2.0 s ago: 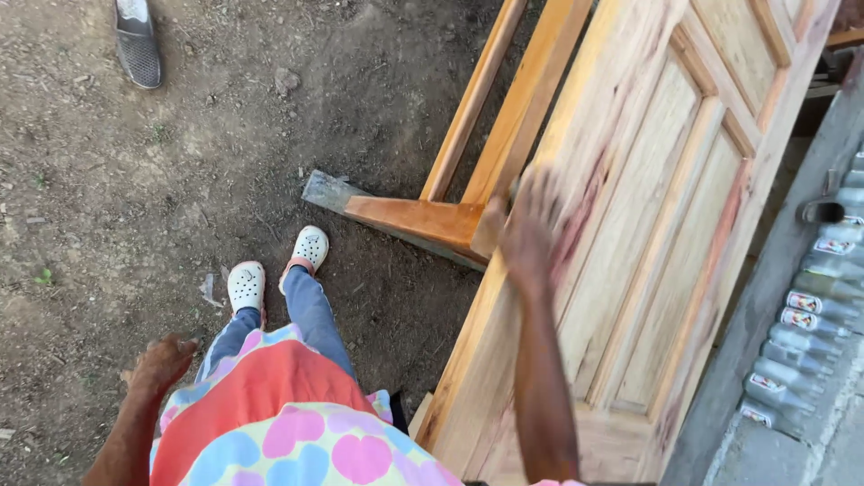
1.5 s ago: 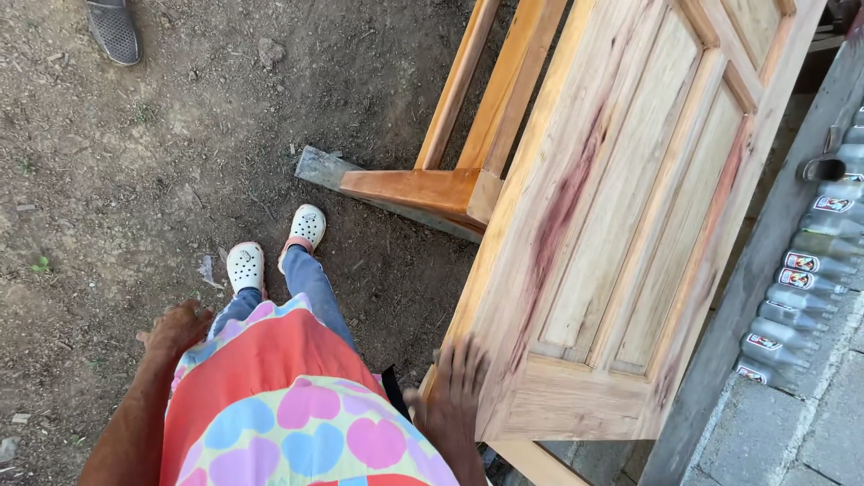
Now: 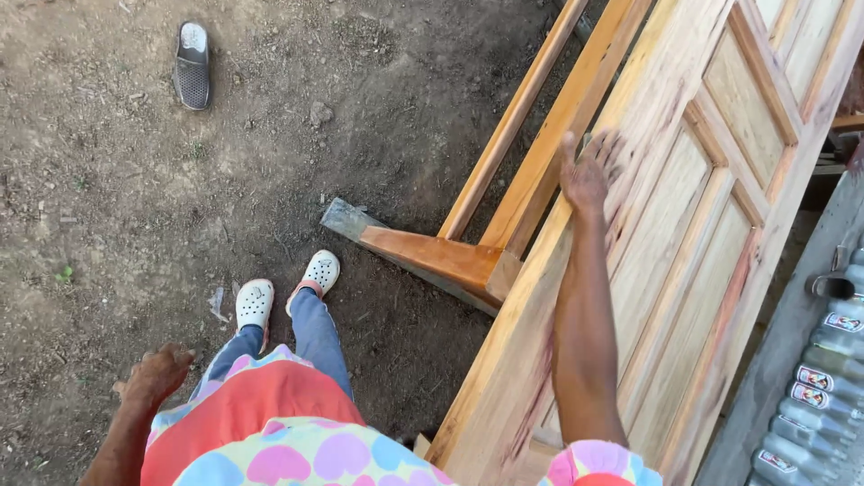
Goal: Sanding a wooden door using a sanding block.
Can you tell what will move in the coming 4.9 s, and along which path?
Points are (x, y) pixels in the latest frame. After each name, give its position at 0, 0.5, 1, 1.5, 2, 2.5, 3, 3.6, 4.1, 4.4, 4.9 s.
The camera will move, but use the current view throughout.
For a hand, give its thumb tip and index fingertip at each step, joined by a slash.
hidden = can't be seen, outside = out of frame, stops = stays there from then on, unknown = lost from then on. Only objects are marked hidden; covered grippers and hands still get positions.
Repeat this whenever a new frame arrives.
dark gray sanding block: hidden hidden hidden (500, 316) hidden hidden hidden (499, 326) (548, 215) (579, 150) (538, 255)
left hand: (195, 349)/(180, 342) (210, 350)/(197, 341) (203, 369)/(191, 359) (205, 364)/(190, 361) (196, 359)/(193, 356) (194, 355)/(191, 352) (201, 339)/(200, 331) (182, 364)/(182, 363) (202, 344)/(202, 340) (200, 339)/(196, 338) (208, 330)/(204, 331)
right hand: (563, 136)/(607, 130) (386, 477)/(446, 421) (403, 426)/(469, 387) (460, 332)/(518, 295) (520, 202)/(570, 184) (502, 225)/(553, 200) outside/(428, 429) (467, 344)/(512, 299) (526, 221)/(561, 190) (559, 151)/(591, 133) (490, 292)/(527, 260)

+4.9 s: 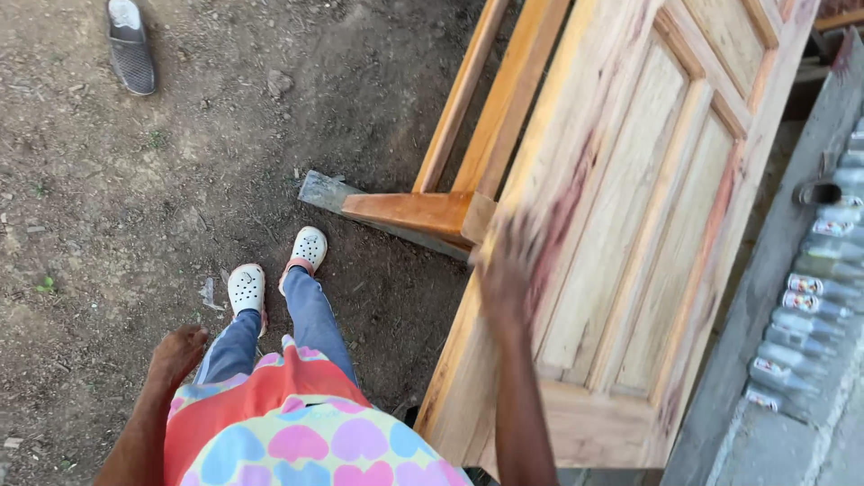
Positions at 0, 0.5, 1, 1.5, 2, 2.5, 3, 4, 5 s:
dark gray sanding block: (520, 205) (485, 333) (538, 203) (500, 261) (458, 323) (455, 322) (513, 165) hidden hidden
left hand: (207, 328)/(204, 331) (220, 313)/(217, 309) (218, 315)/(212, 309) (207, 330)/(198, 331) (215, 313)/(212, 324) (207, 333)/(201, 327) (197, 332)/(189, 330) (471, 351)/(470, 294) (405, 260)/(392, 222)
right hand: (476, 250)/(509, 213) (452, 365)/(498, 306) (514, 225)/(549, 180) (566, 111)/(600, 94) (427, 358)/(470, 301) (423, 351)/(468, 294) (492, 175)/(527, 141) (415, 445)/(448, 412) (516, 212)/(544, 188)

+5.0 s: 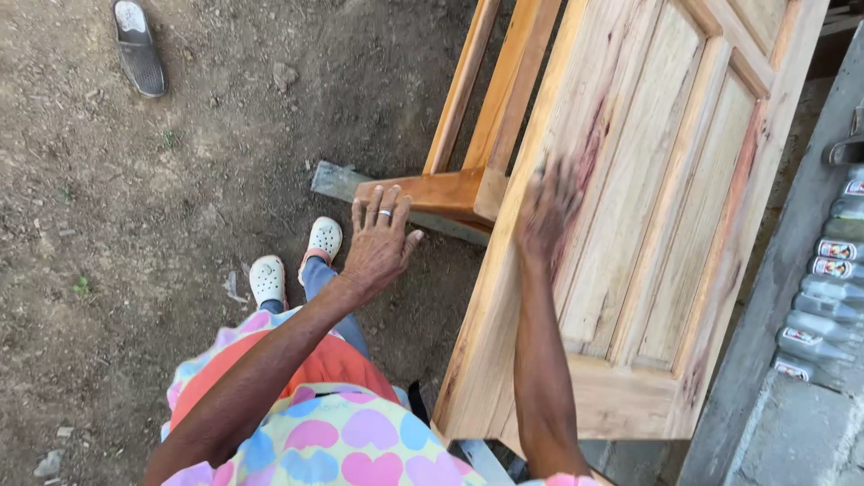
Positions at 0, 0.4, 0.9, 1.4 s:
dark gray sanding block: hidden (481, 335) (469, 368) (445, 399)
left hand: (418, 235)/(403, 197) (267, 296)/(242, 269) (200, 336)/(166, 316) (206, 331)/(173, 311)
right hand: (530, 181)/(559, 155) (476, 314)/(525, 300) (459, 352)/(476, 343) (438, 383)/(456, 369)

